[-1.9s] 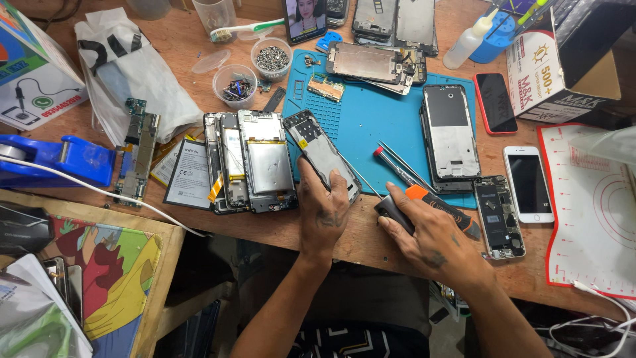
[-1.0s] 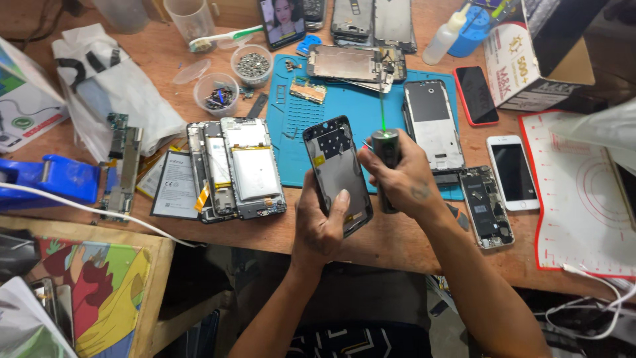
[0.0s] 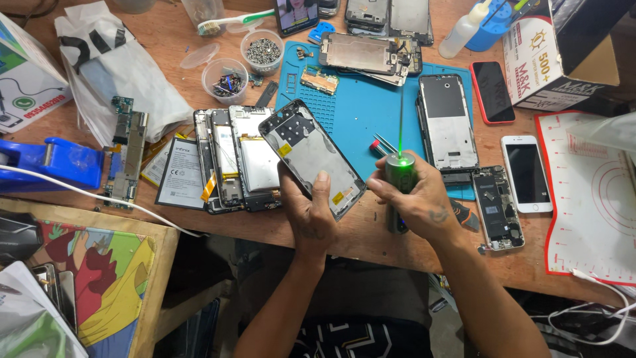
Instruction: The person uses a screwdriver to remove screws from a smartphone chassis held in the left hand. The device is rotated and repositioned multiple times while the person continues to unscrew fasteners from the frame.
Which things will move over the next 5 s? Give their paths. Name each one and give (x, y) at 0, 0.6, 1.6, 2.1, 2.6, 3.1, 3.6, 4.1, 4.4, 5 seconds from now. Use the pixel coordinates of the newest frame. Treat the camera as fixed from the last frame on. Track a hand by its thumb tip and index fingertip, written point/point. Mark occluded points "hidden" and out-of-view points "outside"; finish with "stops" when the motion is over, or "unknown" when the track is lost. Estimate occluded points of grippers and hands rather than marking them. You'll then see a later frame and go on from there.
black-rimmed phone chassis with yellow stickers: (312, 160) (311, 158) (307, 192) (302, 190) (303, 191) (304, 192) (304, 192) (313, 196) (303, 193) (303, 192)
black electric screwdriver tool with green light: (399, 189) (400, 194) (413, 225) (420, 251) (418, 252) (409, 241) (405, 229) (397, 216) (407, 221) (416, 250)
left hand: (321, 178)/(303, 149) (323, 176)/(304, 150) (341, 195)/(312, 165) (335, 198)/(331, 185) (338, 204)/(336, 190) stops
right hand: (370, 186)/(377, 170) (374, 187)/(376, 174) (402, 223)/(402, 179) (400, 257)/(401, 208) (397, 258)/(401, 209) (389, 246)/(392, 198) (389, 234)/(391, 190) (378, 219)/(381, 181) (386, 228)/(390, 187) (397, 256)/(396, 207)

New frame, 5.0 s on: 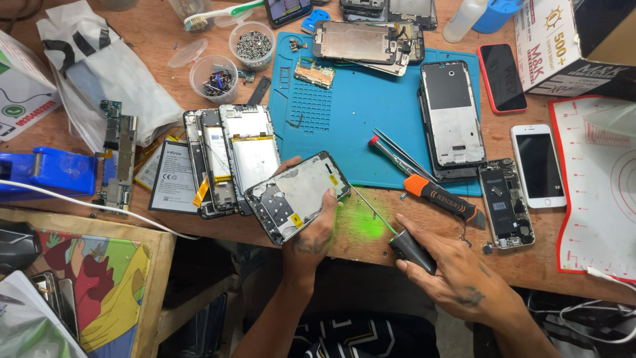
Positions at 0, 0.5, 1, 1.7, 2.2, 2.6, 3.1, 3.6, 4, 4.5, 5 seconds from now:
black electric screwdriver tool with green light: (416, 257) (413, 258) (410, 256) (405, 250) (398, 239) (406, 250) (406, 250) (405, 249) (399, 239) (396, 231) (413, 255)
left hand: (333, 207)/(334, 196) (329, 204)/(333, 194) (328, 203)/(329, 192) (327, 204)/(332, 195) (330, 205)/(331, 194) (330, 207)/(332, 193) (328, 199)/(326, 192) (329, 200)/(322, 186) (332, 206)/(332, 193) (334, 204)/(332, 194) (331, 205)/(336, 195)
right hand: (395, 264)/(396, 209) (393, 267)/(395, 211) (391, 264)/(394, 209) (386, 257)/(389, 202) (382, 248)/(385, 196) (390, 258)/(389, 202) (388, 258)/(390, 202) (387, 256)/(390, 200) (382, 247)/(387, 194) (380, 239)/(384, 189) (392, 262)/(398, 206)

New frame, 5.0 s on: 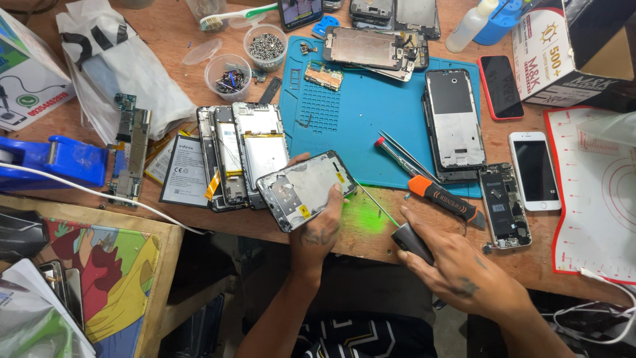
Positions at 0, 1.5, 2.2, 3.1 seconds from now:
black-rimmed phone chassis with yellow stickers: (306, 191) (310, 193) (345, 178) (350, 190)
black electric screwdriver tool with green light: (416, 249) (408, 228) (440, 241) (410, 212)
left hand: (337, 201)/(343, 191) (341, 205)/(344, 198) (373, 192)/(377, 196) (422, 237)/(407, 222)
right hand: (396, 255)/(402, 203) (386, 234)/(394, 188) (428, 227)/(419, 200) (468, 138)/(443, 132)

